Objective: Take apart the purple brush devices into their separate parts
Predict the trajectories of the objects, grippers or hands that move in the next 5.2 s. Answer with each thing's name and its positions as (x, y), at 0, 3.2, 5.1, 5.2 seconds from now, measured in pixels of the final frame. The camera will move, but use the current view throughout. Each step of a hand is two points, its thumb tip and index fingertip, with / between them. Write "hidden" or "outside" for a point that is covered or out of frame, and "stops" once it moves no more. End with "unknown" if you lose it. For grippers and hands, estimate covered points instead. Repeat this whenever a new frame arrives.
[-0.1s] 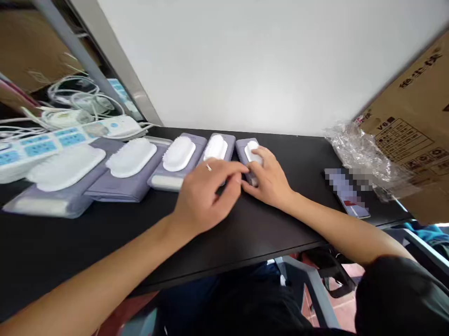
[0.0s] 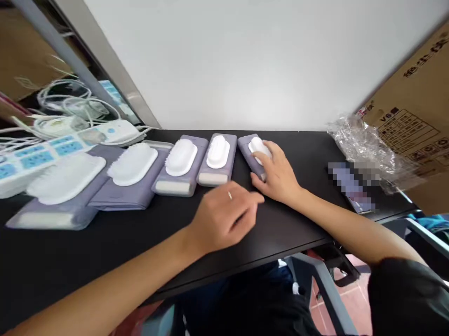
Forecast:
purple brush body with white bristles: (256, 152) (176, 124) (222, 122) (227, 124)
clear plastic cap: hidden (281, 137) (312, 158) (312, 158)
small white lint roller: hidden (211, 151) (264, 124) (267, 123)
purple end cap: hidden (140, 95) (181, 114) (179, 117)
left hand: (254, 205)/(266, 206) (123, 108)/(131, 112) (176, 100)/(194, 107) (184, 97)/(210, 108)
right hand: (253, 173)/(252, 153) (266, 134)/(281, 106) (258, 130)/(254, 121) (264, 130)/(261, 114)

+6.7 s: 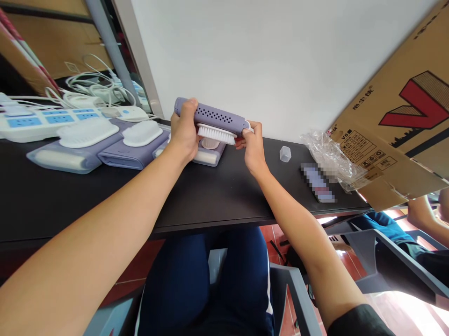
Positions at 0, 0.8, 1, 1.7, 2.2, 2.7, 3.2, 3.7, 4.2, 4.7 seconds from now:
purple brush body with white bristles: (215, 120) (214, 120) (212, 120) (212, 119) (210, 115) (209, 116) (201, 110) stops
clear plastic cap: (285, 154) (285, 154) (285, 154) (285, 154) (285, 154) (285, 154) (285, 154) (285, 154) (288, 144) (283, 150)
small white lint roller: (248, 127) (238, 122) (236, 124) (228, 124) (228, 119) (235, 110) (286, 137) (281, 147) (291, 153) (291, 153)
purple end cap: (180, 106) (180, 108) (178, 108) (176, 105) (173, 105) (172, 105) (161, 102) stops
left hand: (196, 95)/(191, 111) (192, 94)/(195, 109) (191, 94)/(191, 110) (188, 95)/(189, 108) (184, 93)/(186, 104) (184, 94)/(183, 103) (174, 93)/(176, 98) stops
right hand: (243, 123)/(240, 125) (242, 122)/(237, 117) (238, 124)/(234, 117) (245, 121)/(236, 118) (243, 120)/(237, 114) (253, 119)/(249, 123) (267, 133)/(263, 136) (268, 154)/(262, 147) (286, 147)/(289, 141) (279, 156)/(285, 147)

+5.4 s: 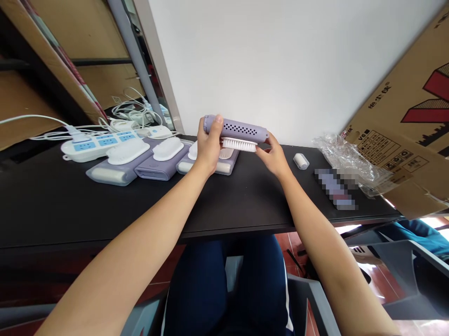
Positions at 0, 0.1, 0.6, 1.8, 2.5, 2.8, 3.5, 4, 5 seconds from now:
purple brush body with white bristles: (239, 133) (239, 133) (261, 131) (243, 131) (239, 136) (239, 137) (235, 138) (234, 137) (231, 135)
purple end cap: (208, 124) (209, 123) (237, 135) (265, 138) (262, 138) stops
left hand: (216, 114)/(217, 123) (215, 114)/(221, 122) (247, 132)/(243, 134) (232, 123)/(225, 123) (219, 114)/(222, 123) (219, 112)/(222, 123) (218, 112)/(222, 124) (216, 111)/(223, 124) (214, 112)/(214, 125)
right hand: (252, 147)/(256, 129) (253, 148)/(255, 131) (280, 125)/(271, 134) (263, 132)/(261, 142) (259, 133)/(260, 146) (259, 135)/(261, 145) (256, 138)/(261, 148) (255, 136)/(260, 146) (256, 134)/(262, 146)

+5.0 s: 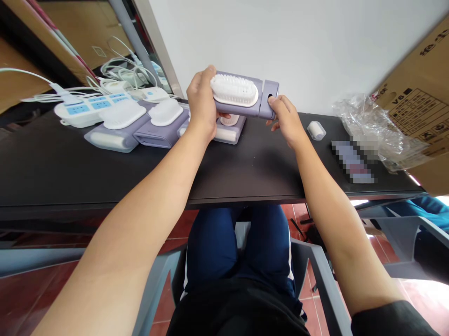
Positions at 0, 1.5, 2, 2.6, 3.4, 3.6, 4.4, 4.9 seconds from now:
purple brush body with white bristles: (236, 93) (225, 84) (257, 123) (269, 135) stops
purple end cap: (269, 99) (310, 96) (305, 99) (303, 97) (292, 92) (286, 92) (280, 95) (280, 97)
metal coil spring: hidden (286, 88) (289, 85) (286, 86) (266, 94) (257, 92) (250, 96) (250, 97)
small purple slotted plate: hidden (267, 84) (278, 73) (274, 80) (240, 91) (237, 91) (225, 95) (226, 97)
left hand: (214, 59)/(215, 80) (189, 49)/(205, 71) (252, 103)/(245, 105) (259, 128)/(252, 133) (243, 90)/(239, 78) (234, 82)/(236, 77) (230, 79)/(228, 89) (226, 85)/(232, 95)
right hand: (266, 91)/(272, 109) (317, 82)/(302, 98) (305, 93)/(302, 103) (304, 91)/(300, 101) (299, 80)/(287, 100) (294, 79)/(282, 99) (271, 106)/(279, 87) (273, 107)/(279, 87)

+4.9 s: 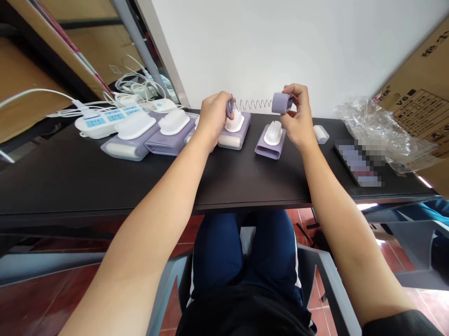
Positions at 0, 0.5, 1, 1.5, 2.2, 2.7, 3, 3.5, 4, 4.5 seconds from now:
purple end cap: (282, 104) (280, 96) (287, 92) (334, 88) (311, 88) (271, 104) (269, 106) (268, 106) (308, 80) (304, 114)
metal coil spring: (253, 105) (250, 101) (260, 73) (332, 56) (290, 62) (229, 94) (227, 97) (222, 95) (202, 79) (196, 84)
small purple slotted plate: (231, 106) (230, 109) (224, 104) (260, 110) (295, 149) stops
left hand: (230, 94)/(235, 103) (230, 94)/(236, 107) (226, 84)/(235, 103) (265, 110)/(262, 99) (267, 114)/(267, 104) (262, 103)/(259, 103) (265, 109)/(262, 105) (266, 108)/(263, 106) (231, 76)/(228, 84) (241, 91)/(234, 98)
right hand: (276, 113)/(281, 94) (282, 114)/(269, 97) (284, 110)/(281, 86) (311, 92)/(315, 90) (308, 90)/(313, 88) (270, 106)/(270, 100) (267, 111)/(268, 98) (266, 114)/(266, 97) (308, 82)/(303, 86) (301, 114)/(305, 113)

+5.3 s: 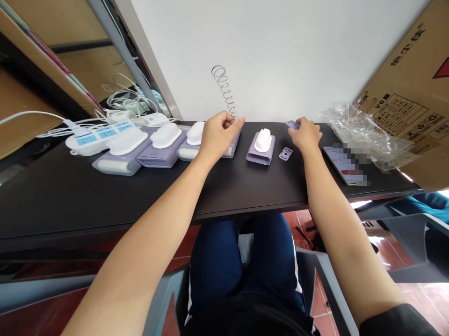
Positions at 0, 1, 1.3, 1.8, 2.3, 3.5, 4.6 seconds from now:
purple brush body with white bristles: (261, 147) (261, 147) (261, 147) (261, 147) (258, 145) (254, 128) (258, 131)
metal coil spring: (224, 90) (291, 92) (304, 111) hidden hidden hidden hidden
left hand: (243, 118)/(232, 128) (261, 143)/(259, 136) (261, 150)/(264, 142) (258, 147)/(258, 143) (251, 138)/(258, 130) (257, 145)/(249, 112) (260, 148)/(253, 113)
right hand: (290, 130)/(294, 124) (273, 106)/(270, 111) (303, 123)/(300, 124) (304, 128)/(301, 127) (253, 142)/(253, 125) (263, 115)/(256, 111) (265, 114)/(258, 122)

